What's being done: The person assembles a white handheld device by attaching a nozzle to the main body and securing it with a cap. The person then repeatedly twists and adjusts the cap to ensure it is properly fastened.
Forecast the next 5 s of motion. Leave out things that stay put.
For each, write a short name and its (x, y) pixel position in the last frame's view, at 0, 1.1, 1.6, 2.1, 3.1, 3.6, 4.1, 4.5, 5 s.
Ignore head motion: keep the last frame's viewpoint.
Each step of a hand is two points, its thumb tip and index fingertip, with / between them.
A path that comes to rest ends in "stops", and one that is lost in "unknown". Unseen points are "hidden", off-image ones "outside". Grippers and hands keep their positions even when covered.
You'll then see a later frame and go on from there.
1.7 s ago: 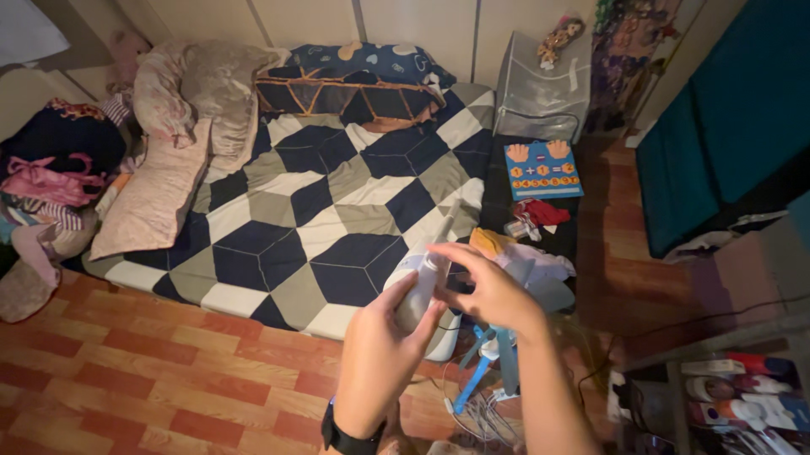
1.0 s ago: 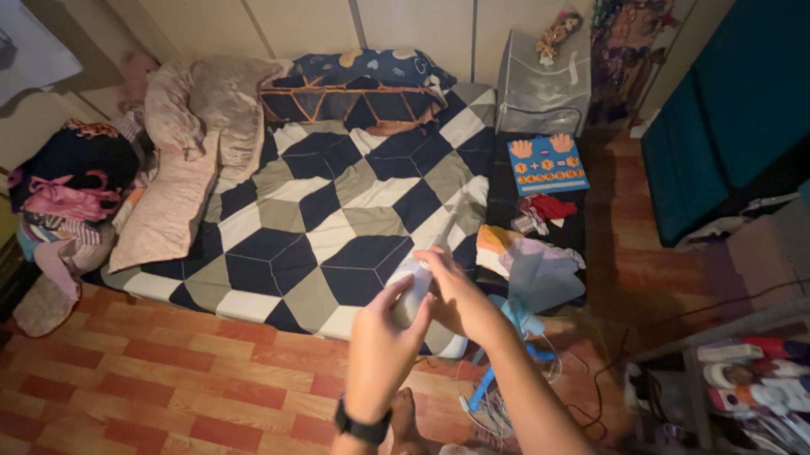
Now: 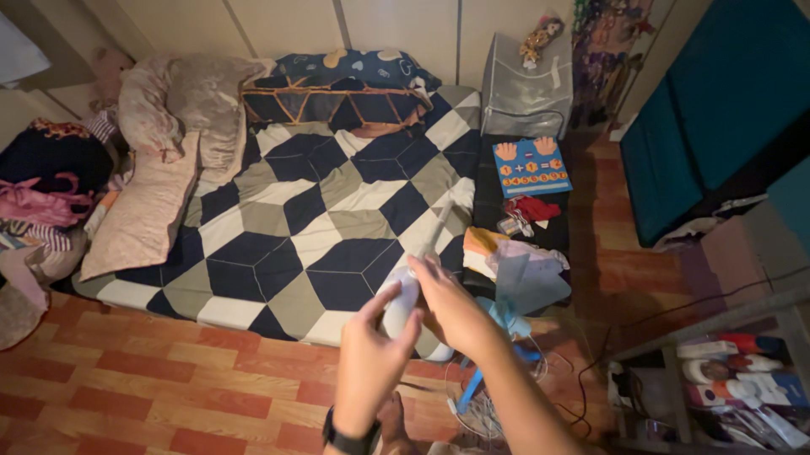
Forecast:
white handheld vacuum with long nozzle: (409, 278) (419, 261) (403, 280) (391, 279) (374, 306) (290, 341) (285, 326) (206, 356) (262, 335)
left hand: (418, 312)/(398, 284) (424, 286)/(400, 272) (394, 303)/(378, 293) (381, 321)/(363, 298) (360, 339)/(348, 319) (268, 370)/(266, 346) (260, 361)/(261, 339) (157, 402)/(158, 369) (223, 375)/(218, 347)
right hand: (421, 308)/(413, 254) (429, 284)/(421, 248) (410, 296)/(391, 272) (390, 312)/(368, 286) (371, 332)/(358, 306) (298, 362)/(277, 335) (281, 353)/(268, 321) (211, 419)/(182, 347) (275, 360)/(264, 304)

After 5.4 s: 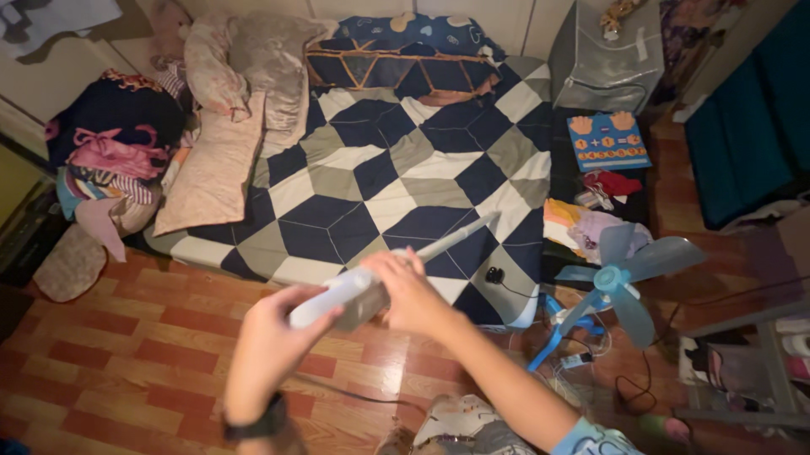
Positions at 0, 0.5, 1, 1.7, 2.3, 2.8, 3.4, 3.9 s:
white handheld vacuum with long nozzle: (364, 287) (395, 277) (425, 271) (415, 288) (425, 281) (385, 289) (427, 264) (419, 291)
left hand: (339, 312)/(326, 292) (378, 309)/(358, 278) (418, 294)/(397, 269) (401, 311)/(381, 285) (420, 307)/(402, 279) (375, 311)/(350, 274) (430, 283)/(403, 243) (422, 330)/(380, 259)
right hand: (375, 321)/(365, 266) (400, 310)/(388, 254) (425, 304)/(416, 247) (418, 315)/(407, 260) (433, 308)/(423, 255) (410, 319)/(396, 256) (431, 294)/(431, 229) (421, 319)/(429, 258)

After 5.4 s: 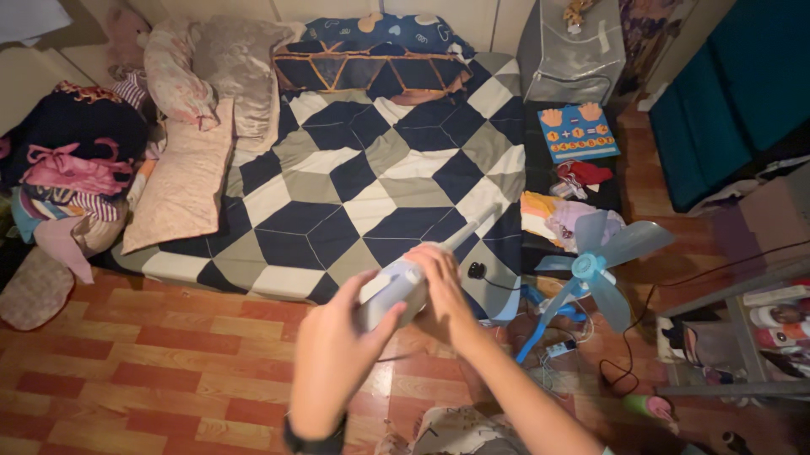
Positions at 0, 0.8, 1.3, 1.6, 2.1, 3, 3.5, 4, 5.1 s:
white handheld vacuum with long nozzle: (405, 282) (408, 280) (385, 280) (401, 271) (365, 304) (403, 288) (445, 249) (459, 225) (479, 167)
left hand: (401, 307)/(373, 275) (404, 314)/(375, 290) (375, 317)/(350, 286) (393, 297)/(368, 276) (349, 335)/(327, 306) (402, 322)/(381, 293) (456, 283)/(442, 254) (475, 264)/(459, 234) (502, 177)/(482, 160)
right hand: (406, 308)/(408, 256) (419, 311)/(409, 256) (401, 301)/(396, 249) (420, 293)/(406, 245) (386, 329)/(380, 269) (411, 312)/(406, 258) (438, 269)/(467, 229) (466, 245)/(469, 212) (472, 200)/(477, 156)

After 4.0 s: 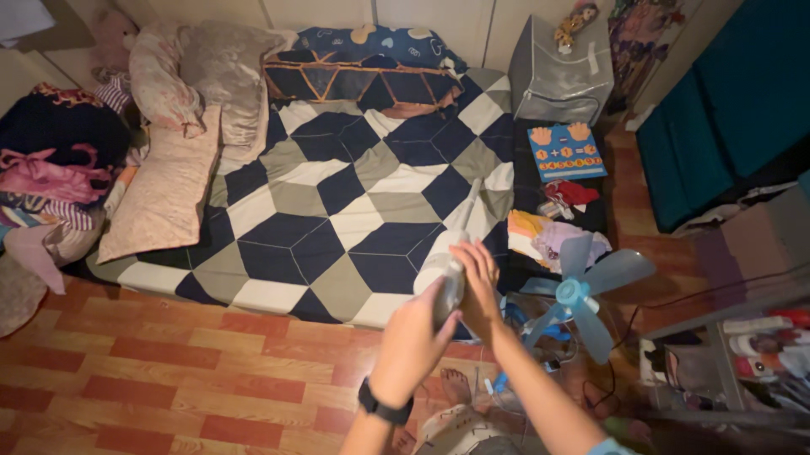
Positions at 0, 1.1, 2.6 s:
white handheld vacuum with long nozzle: (444, 265) (465, 205) (445, 209)
left hand: (459, 314)/(443, 280) (488, 222)/(468, 202) (461, 226)/(434, 211)
right hand: (451, 282)/(455, 249) (458, 234)/(464, 191) (436, 237)/(440, 192)

